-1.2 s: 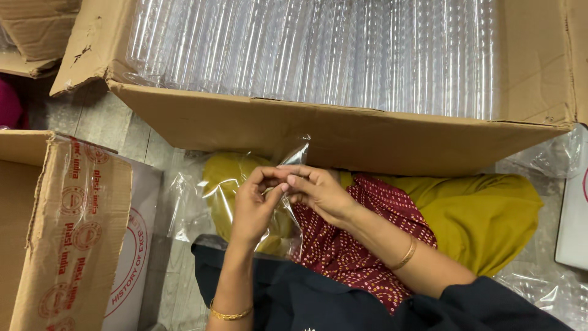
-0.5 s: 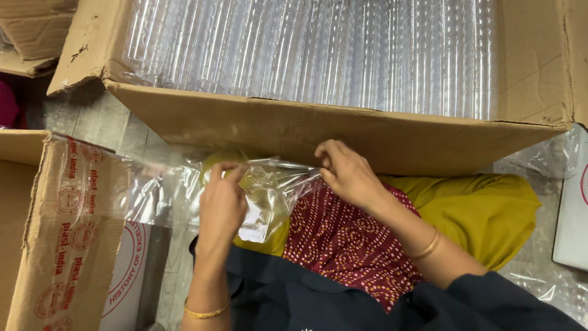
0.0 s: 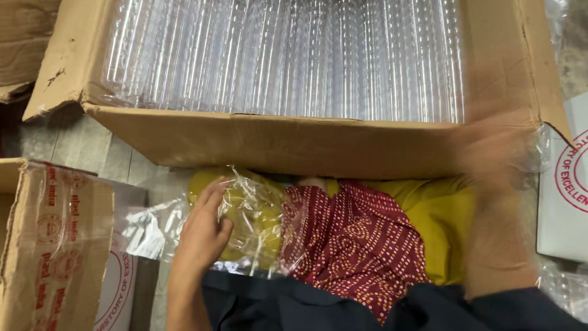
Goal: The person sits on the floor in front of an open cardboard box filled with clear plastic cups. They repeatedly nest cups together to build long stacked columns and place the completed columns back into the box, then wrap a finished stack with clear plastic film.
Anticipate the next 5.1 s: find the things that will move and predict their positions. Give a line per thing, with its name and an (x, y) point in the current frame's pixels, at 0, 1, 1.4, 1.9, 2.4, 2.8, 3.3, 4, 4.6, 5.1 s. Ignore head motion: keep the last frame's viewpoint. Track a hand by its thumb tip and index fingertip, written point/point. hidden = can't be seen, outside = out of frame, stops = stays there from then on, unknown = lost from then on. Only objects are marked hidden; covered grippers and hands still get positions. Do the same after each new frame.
clear plastic bag: (230, 225) (226, 221) (247, 224) (227, 201) (223, 214) (234, 226) (229, 228) (222, 220) (231, 227) (242, 225)
stack of clear plastic cups: hidden (322, 54) (354, 149) (298, 205) (213, 227) (216, 250) (218, 248) (213, 239) (230, 258) (229, 257)
stack of clear plastic cups: hidden hidden hidden hidden hidden hidden (284, 55) (333, 162) (232, 225) (220, 227)
left hand: (228, 218)/(227, 182) (237, 184)/(247, 161) (230, 174)/(248, 147) (284, 195)/(301, 153) (323, 191)/(333, 156) (251, 161)/(245, 114) (258, 168)/(271, 134) (244, 156)/(268, 132) (270, 151)/(287, 125) (274, 146)/(281, 114)
right hand: (427, 143)/(426, 115) (321, 86)/(339, 58) (436, 134)/(419, 93) (350, 233)/(334, 195) (263, 245)/(243, 214) (283, 100)/(286, 98) (274, 74)/(287, 83) (399, 172)/(390, 139) (295, 247)/(277, 192) (311, 91)/(317, 77)

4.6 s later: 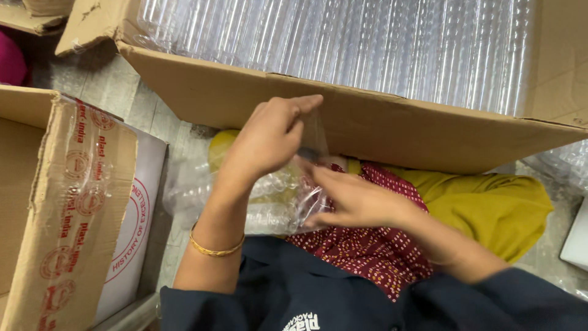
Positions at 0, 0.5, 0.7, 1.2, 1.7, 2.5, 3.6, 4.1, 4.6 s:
clear plastic bag: (250, 191) (260, 191) (255, 192) (259, 191) (250, 190) (250, 186) (432, 196) outside outside
stack of clear plastic cups: (246, 221) (244, 220) (239, 224) (239, 223) (237, 216) (236, 213) (421, 229) (567, 301) outside
stack of clear plastic cups: (250, 189) (239, 189) (234, 194) (234, 193) (233, 185) (229, 180) (424, 192) outside outside
stack of clear plastic cups: hidden hidden hidden (336, 17) (401, 128) (231, 152) (426, 158) outside outside
left hand: (300, 120)/(321, 94) (303, 116)/(315, 82) (306, 130)/(319, 91) (307, 131)/(329, 101) (269, 116)/(295, 96) (311, 129)/(331, 106) (189, 119)/(184, 105) (190, 137)/(210, 137) (306, 76)/(314, 72)
right hand: (309, 221)/(299, 164) (348, 63)/(357, 48) (313, 81)/(338, 81) (327, 53)/(341, 54) (472, 138)/(483, 98) (333, 177)/(327, 153) (583, 182)/(560, 138) (249, 183)/(253, 162) outside

